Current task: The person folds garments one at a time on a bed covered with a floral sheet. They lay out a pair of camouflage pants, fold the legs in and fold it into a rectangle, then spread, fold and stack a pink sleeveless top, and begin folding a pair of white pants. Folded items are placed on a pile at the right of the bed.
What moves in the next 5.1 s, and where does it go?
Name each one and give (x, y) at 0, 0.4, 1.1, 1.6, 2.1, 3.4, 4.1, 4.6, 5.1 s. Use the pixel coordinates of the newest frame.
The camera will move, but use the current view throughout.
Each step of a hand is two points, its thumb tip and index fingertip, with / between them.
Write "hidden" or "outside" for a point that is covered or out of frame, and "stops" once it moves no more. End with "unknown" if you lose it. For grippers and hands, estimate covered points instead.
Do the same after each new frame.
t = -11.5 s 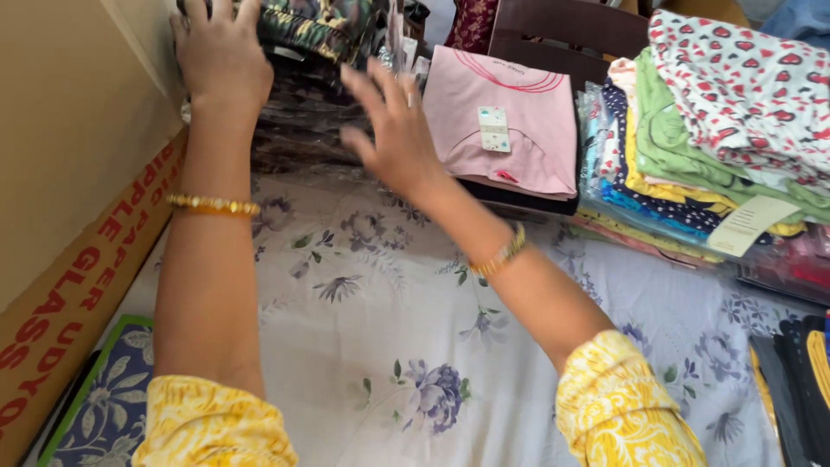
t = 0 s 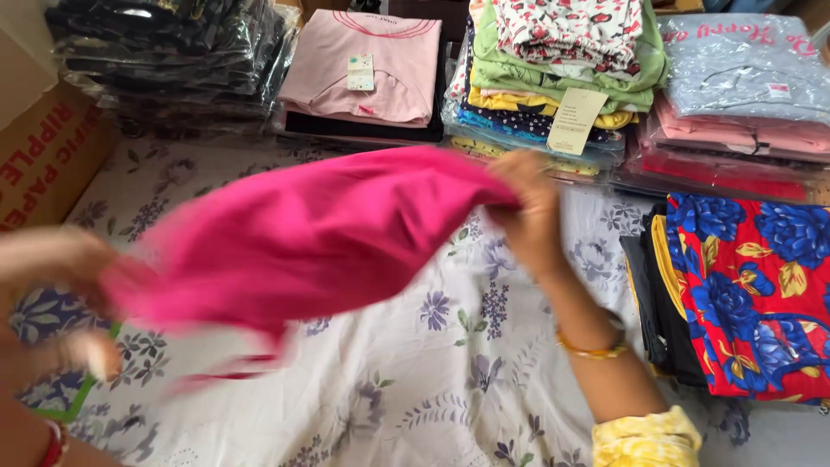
magenta pink sleeveless top: (318, 240) (510, 226) (412, 244) (411, 266) (392, 279) (424, 282) (426, 281) (422, 283) (430, 309)
left hand: (110, 371)/(162, 298) (415, 281)/(430, 223) (260, 174)/(269, 121) (335, 352)/(342, 265) (165, 291)/(184, 260) (313, 239)/(315, 207) (335, 228)/(324, 188) (297, 339)/(304, 299) (240, 396)/(251, 375)
right hand: (473, 203)/(466, 189) (597, 127)/(570, 108) (602, 195)/(605, 161) (524, 331)/(499, 282) (663, 235)/(650, 227) (581, 162)/(581, 143) (552, 216)/(573, 195) (559, 305)/(561, 290) (716, 455)/(692, 437)

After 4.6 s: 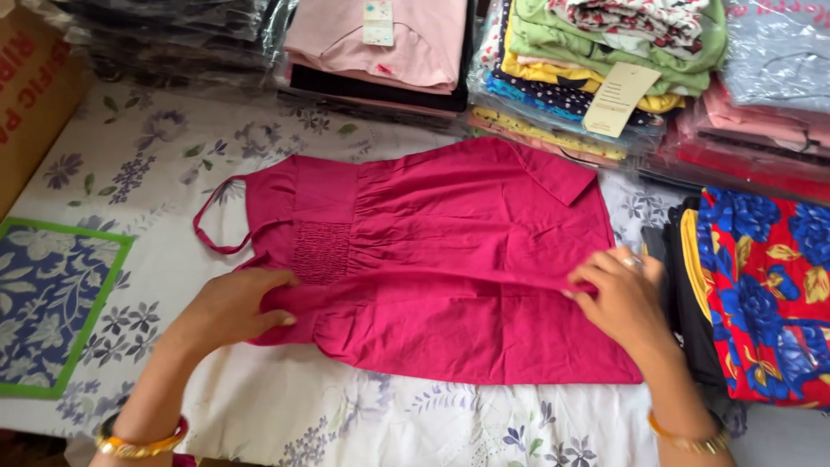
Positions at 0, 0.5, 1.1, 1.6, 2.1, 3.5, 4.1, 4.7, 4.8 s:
magenta pink sleeveless top: (428, 266) (432, 292) (433, 268) (419, 255) (416, 259) (414, 273) (413, 276) (402, 280) (398, 280)
left hand: (293, 320)/(300, 277) (232, 379)/(244, 356) (278, 268)/(280, 246) (378, 330)/(387, 268) (309, 262)/(318, 245) (307, 173)/(316, 165) (365, 233)/(407, 216) (329, 241)/(363, 194) (338, 245)/(378, 195)
right hand: (568, 295)/(571, 280) (700, 442)/(679, 424) (609, 282)/(616, 261) (459, 355)/(451, 296) (579, 243)/(583, 238) (633, 256)/(621, 251) (563, 331)/(555, 318) (557, 330)/(547, 312) (538, 328)/(535, 301)

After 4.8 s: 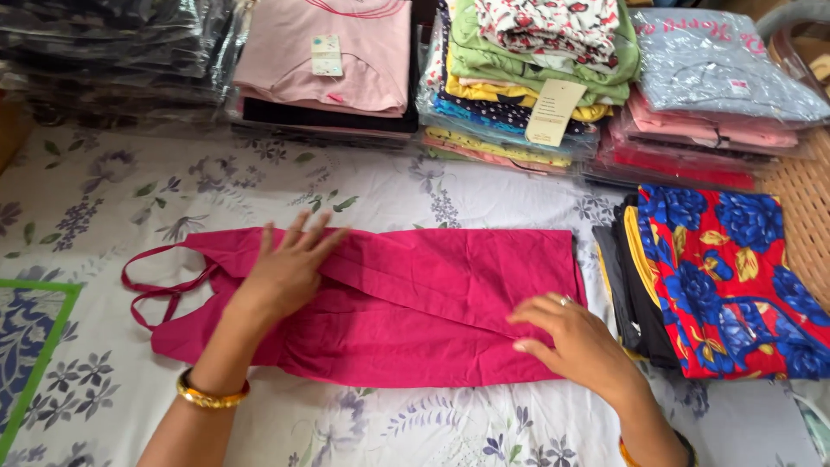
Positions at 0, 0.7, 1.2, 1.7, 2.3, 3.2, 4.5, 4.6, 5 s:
magenta pink sleeveless top: (376, 307) (382, 302) (389, 302) (384, 303) (361, 301) (347, 300) (291, 295) (275, 294) (261, 303)
left hand: (314, 278)/(351, 226) (332, 274)/(336, 225) (511, 340)/(550, 317) (551, 374)/(573, 337) (441, 285)/(463, 262) (455, 326)/(461, 267) (245, 292)/(280, 243) (152, 299)/(189, 256) (179, 328)/(143, 289)
right hand: (516, 343)/(511, 317) (544, 280)/(557, 241) (576, 271)/(582, 245) (574, 282)/(589, 247) (517, 301)/(532, 238) (456, 322)/(450, 270) (306, 268)/(295, 217) (247, 282)/(232, 231) (232, 226)/(227, 194)

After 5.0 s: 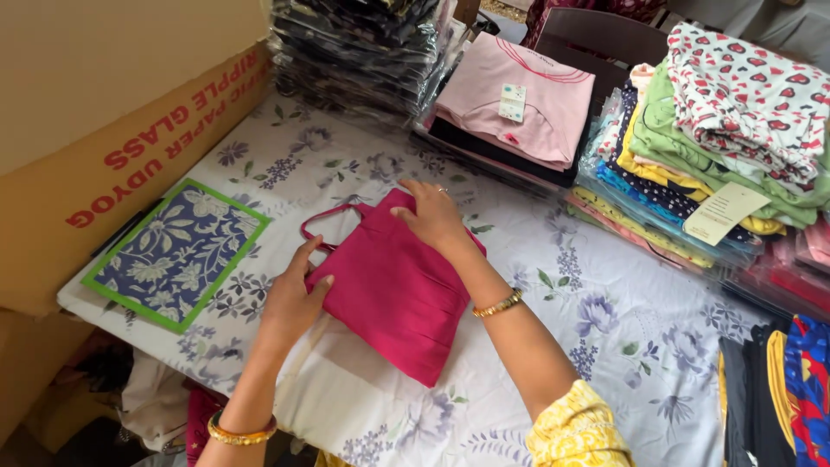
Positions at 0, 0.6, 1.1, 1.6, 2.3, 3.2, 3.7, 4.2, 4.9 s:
magenta pink sleeveless top: (396, 285) (393, 288) (576, 232) (560, 326) (536, 333) (541, 325) stops
left hand: (332, 280)/(317, 237) (331, 286)/(300, 230) (500, 215)/(534, 160) (464, 353)/(507, 345) (515, 253)/(507, 216) (518, 246)/(526, 224) (507, 244)/(504, 212) (510, 253)/(502, 214) (510, 257)/(506, 228)
right hand: (395, 212)/(401, 184) (381, 215)/(373, 185) (664, 231)/(679, 201) (628, 441)/(613, 413) (625, 290)/(622, 280) (614, 288)/(636, 271) (627, 295)/(648, 269) (620, 301)/(625, 278) (610, 302)/(625, 284)

